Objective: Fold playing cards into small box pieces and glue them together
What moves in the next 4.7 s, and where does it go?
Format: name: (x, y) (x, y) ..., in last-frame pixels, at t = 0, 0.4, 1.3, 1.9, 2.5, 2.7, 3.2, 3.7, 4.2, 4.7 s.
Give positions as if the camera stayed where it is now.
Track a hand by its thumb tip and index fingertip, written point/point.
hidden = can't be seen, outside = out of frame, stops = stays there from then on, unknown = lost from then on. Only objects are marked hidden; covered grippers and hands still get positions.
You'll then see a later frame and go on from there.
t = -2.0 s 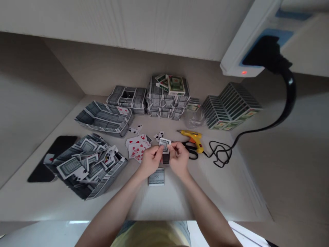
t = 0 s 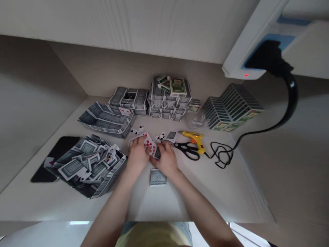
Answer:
red hearts playing card: (150, 143) (154, 140) (164, 139) (166, 144) (168, 146) (166, 146) (165, 146) (162, 142) stops
left hand: (148, 147)/(147, 137) (144, 138)/(144, 133) (152, 140)/(150, 145) (157, 146)/(157, 143) (166, 163)/(167, 139) (165, 161)/(166, 138) (161, 158)/(162, 135) (162, 151)/(158, 133) (160, 154)/(159, 134) (158, 152)/(157, 134)
right hand: (152, 157)/(156, 144) (155, 151)/(161, 141) (166, 144)/(164, 145) (168, 144)/(167, 143) (166, 147)/(169, 142) (165, 148)/(168, 142) (166, 147)/(166, 146) (157, 165)/(163, 142) (158, 165)/(165, 142) (158, 162)/(166, 138)

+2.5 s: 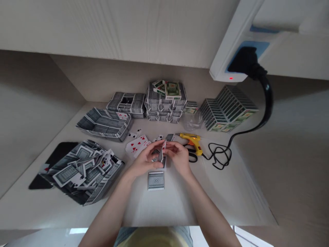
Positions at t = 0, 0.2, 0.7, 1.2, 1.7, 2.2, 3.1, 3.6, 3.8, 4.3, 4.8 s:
red hearts playing card: (164, 149) (162, 149) (161, 149) (158, 145) (159, 145) (160, 145) (158, 144) (159, 148) (160, 149) stops
left hand: (162, 166)/(163, 141) (161, 164)/(162, 141) (157, 161)/(159, 138) (158, 154)/(155, 136) (156, 157)/(156, 137) (154, 155)/(153, 137) (157, 150)/(156, 139) (159, 149)/(159, 145) (161, 150)/(160, 147) (157, 147)/(156, 145) (157, 148)/(156, 147)
right hand: (163, 150)/(166, 144) (162, 151)/(165, 144) (162, 149)/(163, 148) (153, 168)/(160, 145) (155, 168)/(161, 144) (155, 165)/(163, 141) (161, 154)/(161, 144) (162, 150)/(162, 147) (163, 148)/(164, 147) (162, 149)/(162, 149) (161, 150)/(162, 151)

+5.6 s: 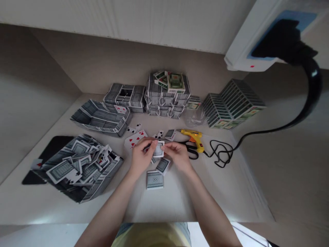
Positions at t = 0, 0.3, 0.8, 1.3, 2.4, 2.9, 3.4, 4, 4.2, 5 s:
red hearts playing card: (159, 149) (159, 148) (160, 149) (161, 150) (164, 145) (165, 142) (164, 141) (161, 145) (160, 145) (165, 139)
left hand: (156, 143)/(158, 144) (156, 144)/(156, 142) (158, 146)/(157, 147) (158, 145)/(160, 145) (162, 149)/(161, 151) (161, 147)/(160, 150) (160, 147)/(160, 151) (158, 144)/(157, 149) (158, 145)/(155, 151) (155, 149)/(152, 138)
right hand: (162, 147)/(162, 148) (163, 147)/(163, 148) (165, 147)/(166, 149) (165, 147)/(166, 151) (168, 143)/(170, 147) (166, 146)/(167, 147) (164, 146)/(168, 150) (161, 149)/(164, 151) (161, 148)/(163, 152) (169, 140)/(171, 141)

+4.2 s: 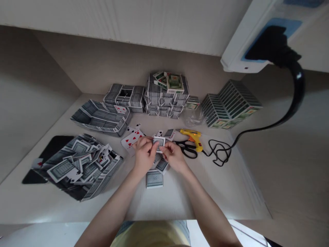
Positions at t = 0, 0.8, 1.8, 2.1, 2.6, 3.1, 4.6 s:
red hearts playing card: (159, 144) (164, 139) hidden hidden (162, 139) stops
ten of hearts playing card: hidden (152, 145) (159, 139) (158, 141) (158, 146) (157, 147) (159, 150)
left hand: (158, 144)/(155, 151) (154, 148)/(152, 138) (156, 149)/(159, 138) (156, 145)/(155, 135) (159, 145)/(155, 139) (158, 145)/(155, 142) (158, 145)/(157, 151)
right hand: (160, 147)/(163, 151) (168, 139)/(170, 140) (155, 156)/(164, 133) (160, 149)/(161, 138) (162, 146)/(162, 144) (160, 146)/(161, 146) (160, 148)/(162, 150)

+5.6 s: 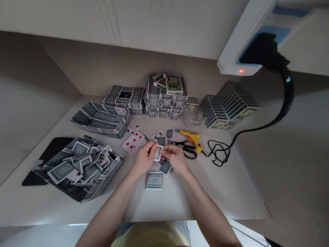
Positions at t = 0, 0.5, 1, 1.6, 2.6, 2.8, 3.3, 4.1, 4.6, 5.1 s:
ten of hearts playing card: (159, 153) (159, 153) (161, 153) (163, 146) (163, 148) (163, 148) (161, 144) (163, 149) (160, 145) (164, 153)
left hand: (157, 146)/(154, 153) (156, 144)/(155, 153) (159, 146)/(156, 155) (159, 147)/(158, 156) (159, 147)/(158, 155) (159, 148)/(157, 157) (158, 145)/(152, 154) (165, 160)/(164, 140) (158, 150)/(162, 140) (161, 150)/(168, 145)
right hand: (159, 151)/(161, 154) (160, 148)/(162, 152) (163, 148)/(163, 152) (167, 142)/(164, 146) (164, 147)/(165, 152) (163, 146)/(163, 152) (163, 149)/(163, 154) (166, 145)/(163, 148) (167, 142)/(158, 150) (163, 153)/(162, 151)

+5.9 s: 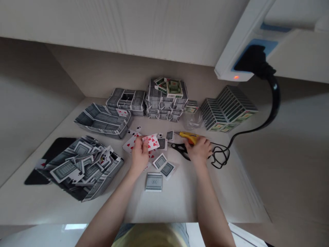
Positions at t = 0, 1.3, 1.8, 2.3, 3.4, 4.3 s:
ten of hearts playing card: (151, 142) (155, 142) (154, 143) (153, 141) (146, 142) (145, 139)
yellow hot glue gun: (192, 139) (176, 136) (178, 136) (193, 138) stops
small card scrap with black pips: (138, 129) (138, 129) (138, 129) (138, 129) (138, 129) (163, 133)
left hand: (148, 141)/(147, 140) (149, 142)/(149, 145) (147, 142)/(148, 144) (147, 141)/(147, 142) (138, 143)/(139, 141) (139, 141)/(140, 141)
right hand: (186, 140)/(198, 139) (180, 146)/(180, 130) (182, 145)/(183, 130) (190, 144)/(202, 134) (141, 132)/(140, 130) (164, 135)/(165, 130)

